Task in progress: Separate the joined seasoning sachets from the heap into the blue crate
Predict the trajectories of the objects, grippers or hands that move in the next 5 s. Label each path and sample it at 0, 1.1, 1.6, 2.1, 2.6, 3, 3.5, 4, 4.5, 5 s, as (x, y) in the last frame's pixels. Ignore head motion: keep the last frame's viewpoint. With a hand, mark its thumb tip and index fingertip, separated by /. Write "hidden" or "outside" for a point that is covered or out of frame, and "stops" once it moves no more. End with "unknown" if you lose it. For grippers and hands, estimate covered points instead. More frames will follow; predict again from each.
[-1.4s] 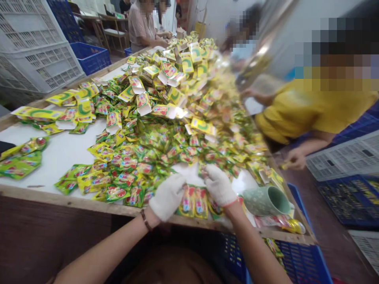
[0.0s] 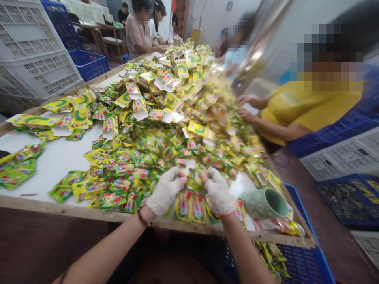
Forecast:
green and yellow seasoning sachet: (195, 180) (176, 174) (175, 187) (180, 196) (184, 193) (183, 193) (174, 202) stops
green and yellow seasoning sachet: hidden (207, 144) (208, 179) (195, 189) (193, 188) (188, 195) (182, 203) (184, 205) stops
left hand: (188, 175)/(184, 177) (175, 165)/(181, 168) (181, 197)/(180, 183) (174, 200)/(180, 184) (178, 199)/(183, 182) (181, 196)/(182, 178) (167, 195)/(168, 184) (169, 189)/(171, 185) (169, 190)/(169, 194) (169, 192)/(172, 189)
right hand: (201, 173)/(204, 179) (209, 135)/(210, 135) (206, 180)/(206, 178) (191, 188)/(191, 187) (193, 186)/(190, 186) (185, 198)/(187, 202) (182, 194)/(182, 186) (181, 191)/(177, 189) (179, 194)/(176, 198) (189, 189)/(184, 182)

